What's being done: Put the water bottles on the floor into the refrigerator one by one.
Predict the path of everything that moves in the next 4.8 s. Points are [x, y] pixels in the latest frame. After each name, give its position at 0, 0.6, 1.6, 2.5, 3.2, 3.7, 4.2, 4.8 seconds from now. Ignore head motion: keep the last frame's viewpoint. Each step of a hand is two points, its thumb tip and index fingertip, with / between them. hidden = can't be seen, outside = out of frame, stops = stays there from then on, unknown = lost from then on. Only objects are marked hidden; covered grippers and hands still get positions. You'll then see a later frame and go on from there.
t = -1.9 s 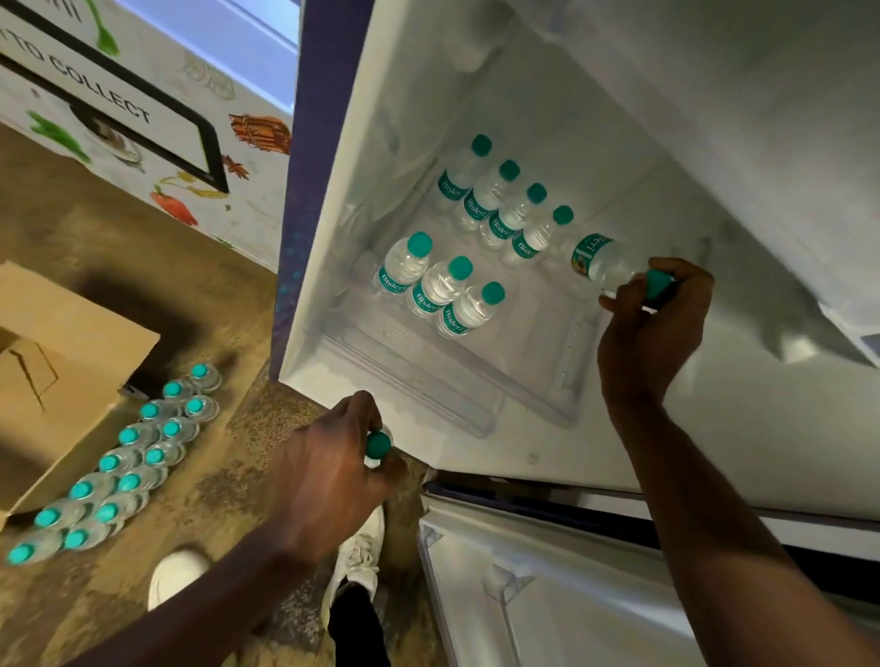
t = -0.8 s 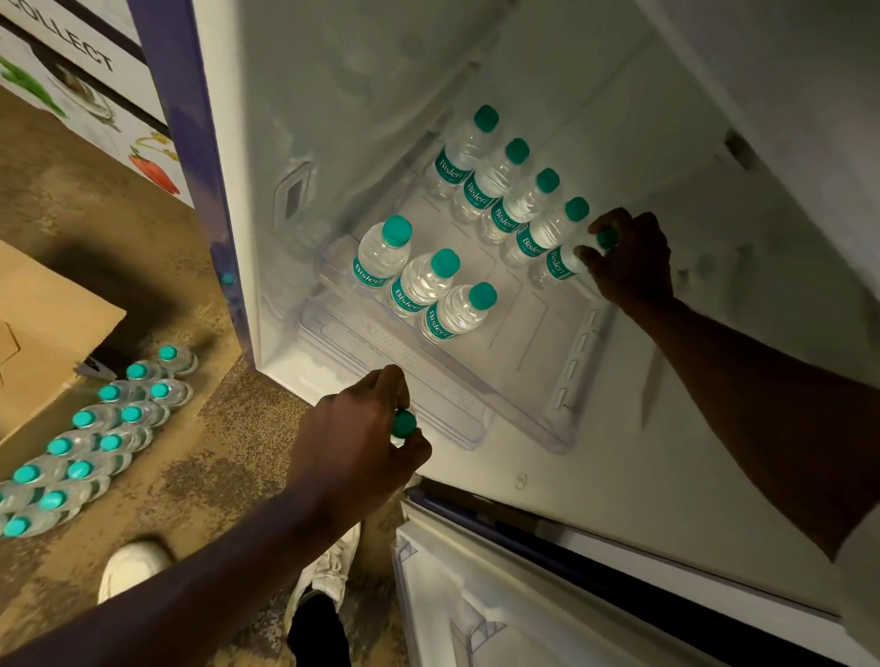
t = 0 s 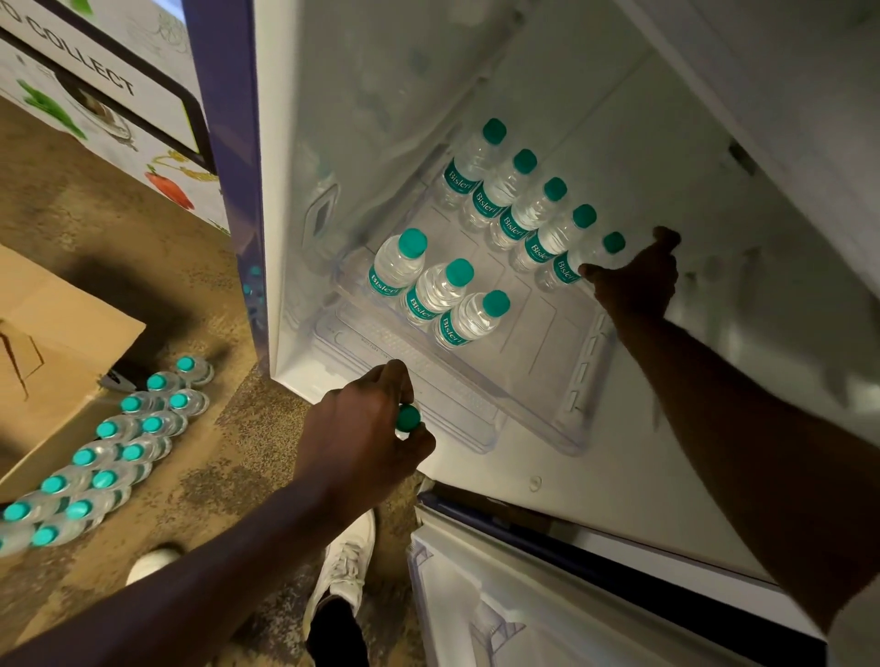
small clear water bottle with teal cap: [406, 419] [392, 353] [552, 185] [456, 185] [458, 185] hidden hidden hidden
small clear water bottle with teal cap: [63, 528] [63, 528] [63, 528] [63, 528] [63, 528] [63, 528] [63, 528] [65, 548]
left hand: [427, 423]/[407, 399] [410, 359]/[391, 337] [364, 401]/[356, 286] [360, 402]/[348, 284] [356, 400]/[351, 286] [225, 482]/[222, 452] [20, 585]/[18, 581] [32, 552]/[26, 532]
right hand: [583, 265]/[652, 237] [417, 404]/[444, 340] [525, 183]/[585, 169] [439, 192]/[463, 150] [452, 169]/[474, 123] [232, 367]/[229, 348] [88, 516]/[79, 511] [89, 518]/[63, 500]

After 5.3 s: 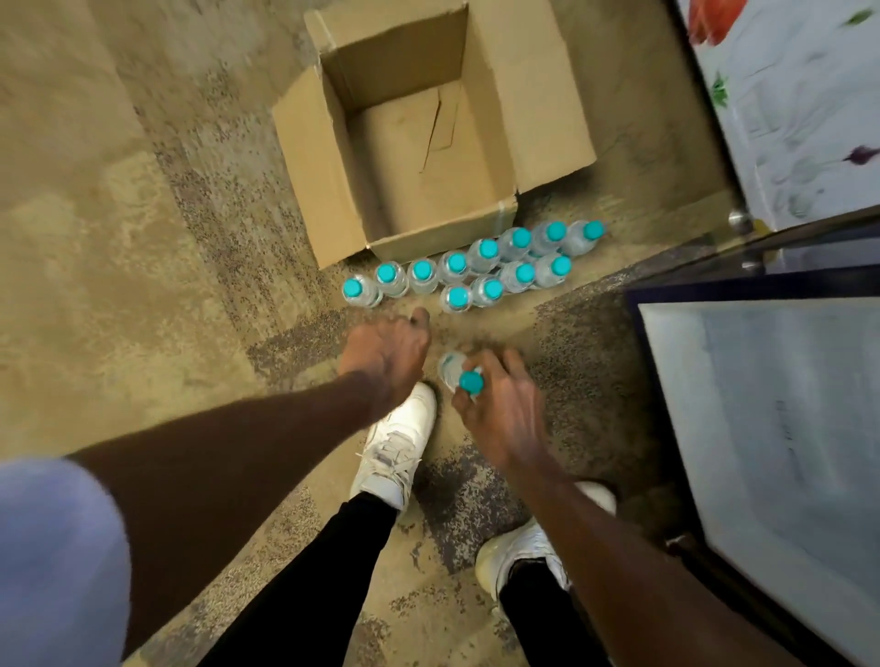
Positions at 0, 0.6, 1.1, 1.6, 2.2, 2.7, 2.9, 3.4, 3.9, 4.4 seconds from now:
small clear water bottle with teal cap: [461, 374] outside hidden hidden outside outside stops
small clear water bottle with teal cap: [400, 358] outside hidden hidden outside hidden hidden hidden hidden outside
left hand: [399, 347]/[404, 313] outside unknown
right hand: [458, 388]/[469, 358] outside unknown

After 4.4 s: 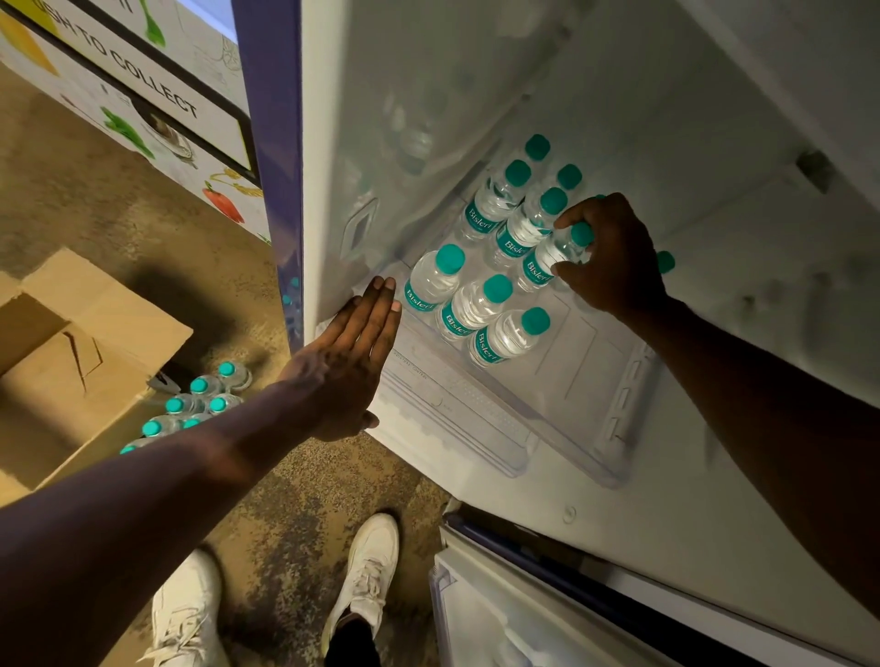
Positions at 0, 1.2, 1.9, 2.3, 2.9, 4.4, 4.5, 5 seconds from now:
small clear water bottle with teal cap: [186, 446] [186, 446] [186, 446] [186, 446] [180, 452] [406, 405] [473, 365] [640, 283]
small clear water bottle with teal cap: [159, 472] [159, 472] [159, 472] [159, 472] hidden [299, 419] [339, 407] [459, 359]
left hand: [388, 414]/[390, 296] [387, 406]/[389, 297] [150, 541]/[143, 532] [64, 551]/[56, 556] [148, 484]/[133, 471] [297, 443]/[261, 406] [346, 426]/[307, 392] [479, 374]/[444, 338]
right hand: [549, 260]/[572, 221] [524, 204]/[583, 172] [172, 483]/[161, 480] [174, 501]/[175, 497] [181, 461]/[163, 444] [451, 400]/[467, 397] [535, 365]/[549, 359] [702, 282]/[705, 274]

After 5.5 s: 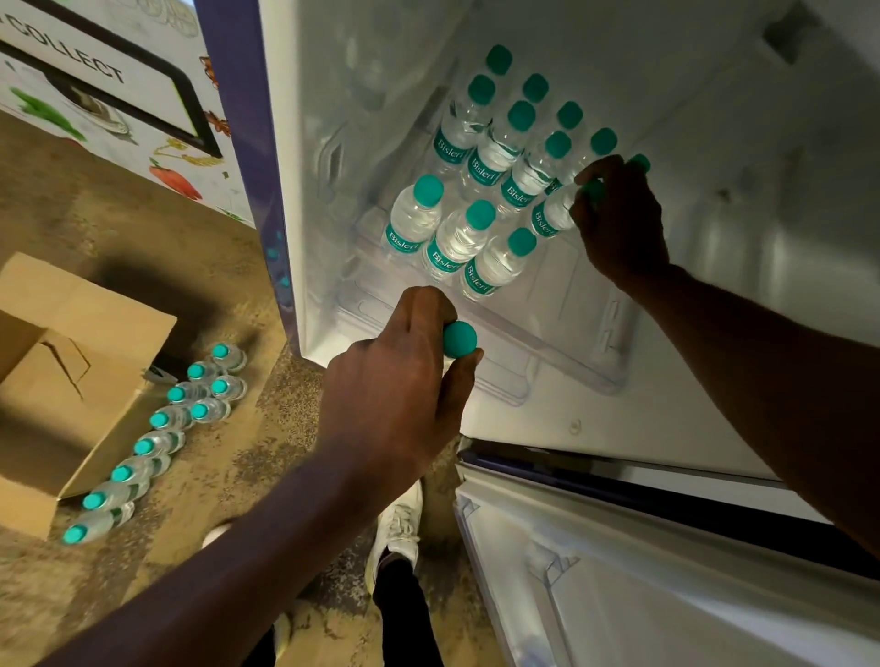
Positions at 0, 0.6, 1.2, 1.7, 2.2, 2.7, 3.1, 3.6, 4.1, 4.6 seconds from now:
small clear water bottle with teal cap: [455, 342] [459, 344] [441, 339] [480, 391] [617, 277] [603, 222] [602, 222] [603, 222] [595, 221] [568, 226]
left hand: [475, 344]/[442, 319] [470, 356]/[448, 327] [456, 348]/[431, 322] [489, 401]/[472, 363] [390, 352]/[369, 246] [374, 365]/[370, 254] [368, 368]/[369, 252] [368, 370]/[369, 254] [369, 370]/[369, 256] [361, 368]/[351, 293]
right hand: [580, 192]/[592, 174] [572, 180]/[593, 157] [544, 299]/[555, 282] [450, 401]/[469, 360] [588, 270]/[644, 264] [583, 227]/[631, 199] [591, 227]/[631, 209] [558, 233]/[603, 232] [560, 234]/[598, 226] [547, 298]/[587, 279]

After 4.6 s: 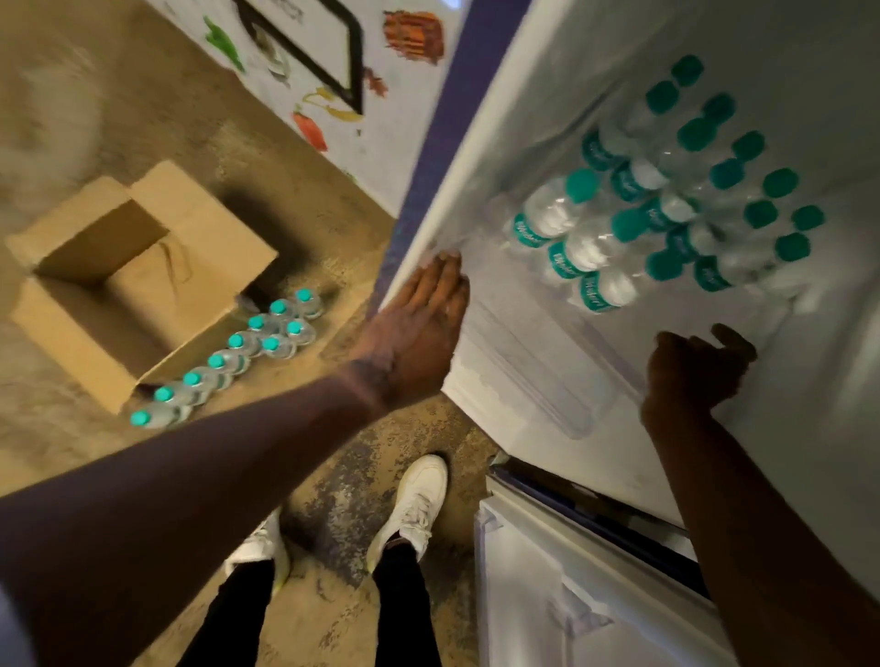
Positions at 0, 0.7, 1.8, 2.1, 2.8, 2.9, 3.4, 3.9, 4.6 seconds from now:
small clear water bottle with teal cap: [176, 395] [176, 395] [175, 408] [181, 425] [314, 373] [360, 369] [586, 325] [731, 118] [614, 146]
small clear water bottle with teal cap: [155, 415] [155, 415] [150, 429] [148, 434] [247, 352] [288, 340] [423, 336] [478, 329] [488, 358]
left hand: [449, 347]/[463, 271] [172, 455]/[169, 454] [129, 432]/[128, 414] [126, 438]/[118, 437] [240, 370]/[208, 349] [283, 363]/[253, 335] [436, 353]/[402, 317] [492, 338]/[461, 313] [498, 375]/[476, 343]
right hand: [661, 335]/[713, 327] [264, 405]/[257, 389] [180, 409]/[158, 395] [186, 435]/[181, 415] [339, 395]/[344, 365] [384, 389]/[391, 360] [667, 317]/[720, 281] [828, 95]/[875, 41] [642, 140]/[647, 105]

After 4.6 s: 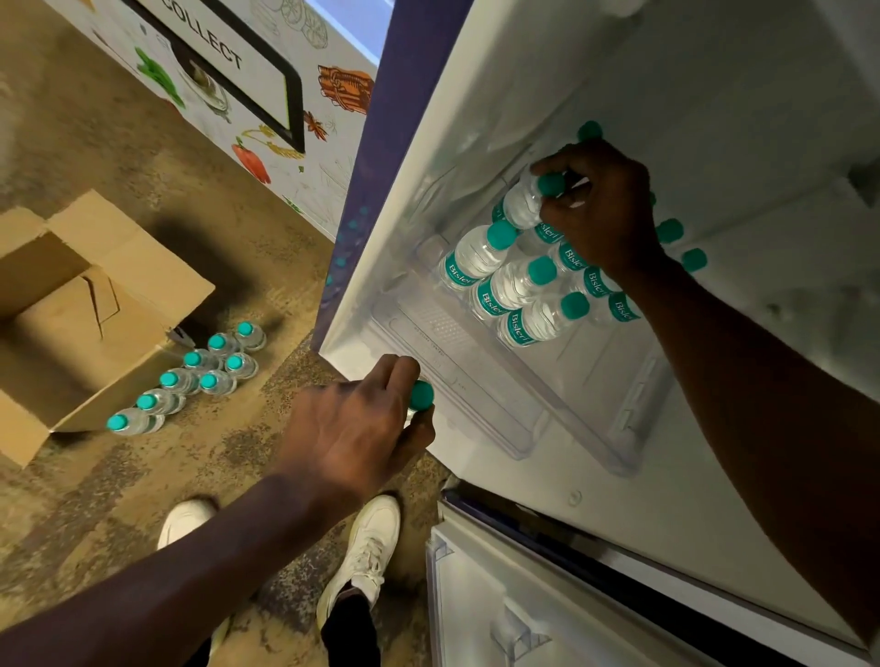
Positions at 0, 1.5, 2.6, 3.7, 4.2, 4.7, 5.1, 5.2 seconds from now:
small clear water bottle with teal cap: [418, 397] [421, 360] [685, 192] [561, 237] [552, 234] [547, 238] hidden hidden
left hand: [426, 416]/[404, 386] [438, 371]/[408, 347] [442, 361]/[438, 268] [407, 382]/[430, 274] [408, 382]/[433, 274] [403, 358]/[430, 272] [288, 444]/[280, 420] [229, 466]/[218, 452]
right hand: [546, 198]/[549, 168] [490, 327]/[483, 284] [672, 194]/[752, 169] [563, 198]/[600, 189] [560, 214]/[588, 195] [575, 196]/[611, 173] [310, 358]/[312, 355] [247, 392]/[247, 387]

